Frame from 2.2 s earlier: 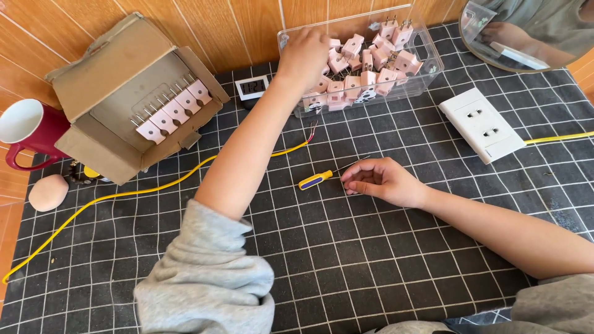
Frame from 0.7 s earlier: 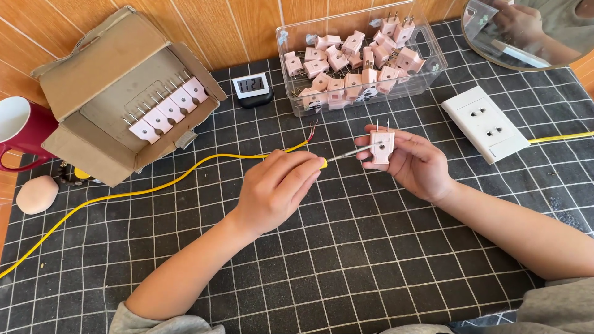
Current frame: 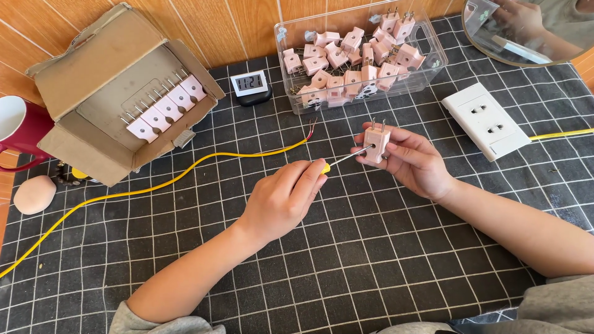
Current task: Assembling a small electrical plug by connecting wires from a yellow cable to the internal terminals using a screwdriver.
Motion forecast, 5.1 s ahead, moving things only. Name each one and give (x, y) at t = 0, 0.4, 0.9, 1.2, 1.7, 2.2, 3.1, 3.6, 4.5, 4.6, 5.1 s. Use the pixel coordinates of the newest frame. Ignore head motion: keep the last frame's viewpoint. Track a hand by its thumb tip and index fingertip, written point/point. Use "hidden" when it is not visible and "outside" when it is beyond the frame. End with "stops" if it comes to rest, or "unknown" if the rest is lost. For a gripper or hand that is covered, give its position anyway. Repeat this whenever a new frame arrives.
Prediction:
yellow-handled screwdriver: (327, 167) (321, 166) (323, 167) (321, 166) (319, 162) (316, 160) (320, 158) (320, 158) (316, 161) (317, 158) (319, 156)
left hand: (322, 176)/(326, 163) (312, 166)/(320, 165) (322, 174)/(328, 159) (315, 162)/(326, 166) (300, 154)/(313, 160) (301, 152)/(314, 156) (317, 165)/(316, 140) (312, 163)/(318, 145) (301, 152)/(312, 152) (315, 160)/(317, 149) (313, 160)/(318, 144)
right hand: (389, 146)/(365, 124) (382, 154)/(372, 124) (384, 151)/(375, 124) (380, 158)/(373, 126) (380, 153)/(374, 124) (375, 154)/(369, 125) (374, 146)/(368, 127) stops

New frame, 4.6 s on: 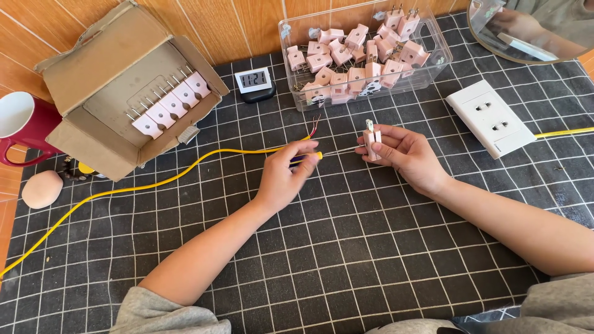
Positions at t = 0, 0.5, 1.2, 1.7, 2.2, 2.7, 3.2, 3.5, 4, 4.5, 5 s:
left hand: (317, 157)/(319, 146) (315, 157)/(320, 142) (315, 158)/(322, 145) (315, 155)/(321, 150) (313, 157)/(320, 157) (320, 161)/(323, 151) (317, 164)/(325, 157) (313, 161)/(326, 153) (310, 157)/(318, 154) (318, 159)/(320, 151) (314, 158)/(320, 146)
right hand: (373, 145)/(367, 127) (373, 144)/(368, 127) (373, 144)/(365, 131) (372, 143)/(364, 131) (379, 142)/(377, 128) (388, 136)/(365, 121) (386, 141)/(368, 122) (386, 141)/(371, 120) (374, 150)/(366, 127) stops

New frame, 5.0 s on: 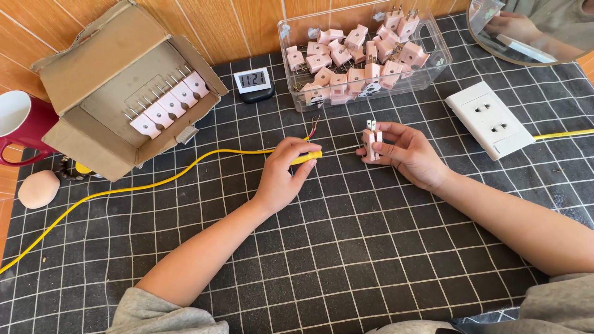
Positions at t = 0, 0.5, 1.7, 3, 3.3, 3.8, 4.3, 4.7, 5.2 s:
pink plug housing: (372, 145) (373, 145) (379, 146) (425, 115) (418, 128) (417, 129) (417, 127) stops
metal plug prong: hidden hidden (365, 124) (365, 124) (365, 124) (365, 124) (365, 124) (367, 133) (369, 146)
right hand: (374, 146)/(370, 129) (373, 145)/(369, 128) (381, 156)/(376, 131) (410, 120)/(424, 109) (422, 114)/(420, 107) (421, 124)/(419, 119) (373, 154)/(374, 115) (368, 163)/(357, 144) (371, 158)/(369, 150)

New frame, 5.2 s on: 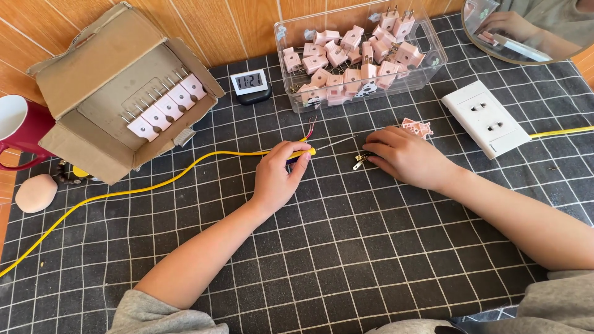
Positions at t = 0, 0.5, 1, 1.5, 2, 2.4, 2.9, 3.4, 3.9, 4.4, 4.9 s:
yellow-handled screwdriver: (313, 151) (311, 150) (316, 156) (316, 156) (316, 157) (319, 161) (319, 161) (322, 167) (323, 165) (321, 159) (322, 165)
metal plug prong: (367, 146) (370, 159) (374, 149) (372, 138) (375, 142) (382, 140) (378, 140) (376, 146) (377, 141) (377, 142) (374, 146)
left hand: (307, 154)/(310, 147) (306, 153)/(309, 147) (313, 162)/(314, 151) (313, 160)/(314, 152) (312, 160)/(314, 152) (315, 165)/(317, 155) (315, 166)/(319, 158) (316, 170)/(321, 164) (315, 168)/(322, 161) (316, 163)/(320, 148) (313, 163)/(322, 156)
right hand: (369, 159)/(367, 150) (373, 163)/(371, 158) (382, 142)/(377, 136) (384, 135)/(377, 127) (377, 147)/(366, 136) (383, 139)/(377, 135) (380, 142)/(374, 137) (375, 150)/(373, 146) (378, 143)/(378, 139) (378, 143)/(377, 140) (374, 148)/(375, 145)

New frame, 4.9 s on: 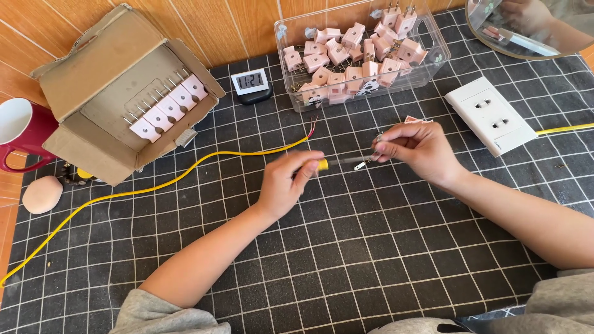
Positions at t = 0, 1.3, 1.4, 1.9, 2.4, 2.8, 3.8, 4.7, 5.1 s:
metal plug prong: (362, 165) (362, 165) (362, 165) (362, 165) (362, 165) (364, 168) (371, 162) (384, 145) (383, 146)
left hand: (316, 163)/(324, 155) (315, 162)/(321, 157) (323, 165)/(325, 153) (318, 160)/(323, 152) (307, 153)/(317, 154) (306, 153)/(316, 154) (304, 154)/(314, 154) (320, 167)/(323, 157) (322, 169)/(327, 158)
right hand: (377, 147)/(378, 143) (378, 148)/(379, 143) (379, 146)/(379, 142) (381, 147)/(381, 143) (372, 152)/(371, 150) (372, 168)/(372, 162) (372, 169)/(374, 164) (384, 149)/(380, 146) (383, 147)/(378, 144)

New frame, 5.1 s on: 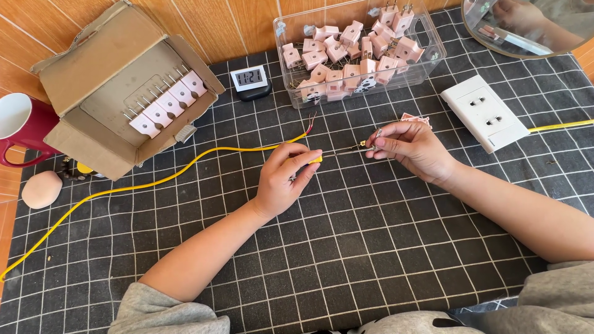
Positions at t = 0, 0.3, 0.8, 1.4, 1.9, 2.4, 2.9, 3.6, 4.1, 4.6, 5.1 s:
yellow-handled screwdriver: (319, 159) (319, 158) (321, 160) (320, 162) (322, 156) (320, 157) (318, 161) (315, 157) (337, 187) (341, 190) (341, 190)
metal plug prong: (376, 140) (376, 140) (376, 140) (376, 139) (376, 138) (374, 139) (372, 143) (374, 137) (372, 139) (374, 140) (361, 151)
yellow cable with stripped wires: (154, 184) (154, 184) (154, 184) (154, 184) (154, 184) (154, 184) (154, 184) (154, 184) (154, 184) (153, 184) (165, 202)
left hand: (316, 161)/(321, 151) (315, 161)/(321, 153) (314, 163)/(325, 160) (306, 158)/(316, 152) (315, 162)/(322, 149) (315, 161)/(320, 151) (308, 156)/(316, 155) (306, 153)/(312, 151) (336, 186)/(336, 183) (292, 146)/(285, 138) (305, 151)/(310, 147)
right hand: (376, 141)/(371, 138) (376, 141)/(371, 138) (376, 144)/(372, 140) (376, 146)/(374, 143) (379, 142)/(377, 139) (376, 144)/(374, 141) (374, 146)/(372, 142) (375, 139)/(373, 136) (374, 142)/(372, 136) (376, 141)/(374, 135) (362, 156)/(359, 150)

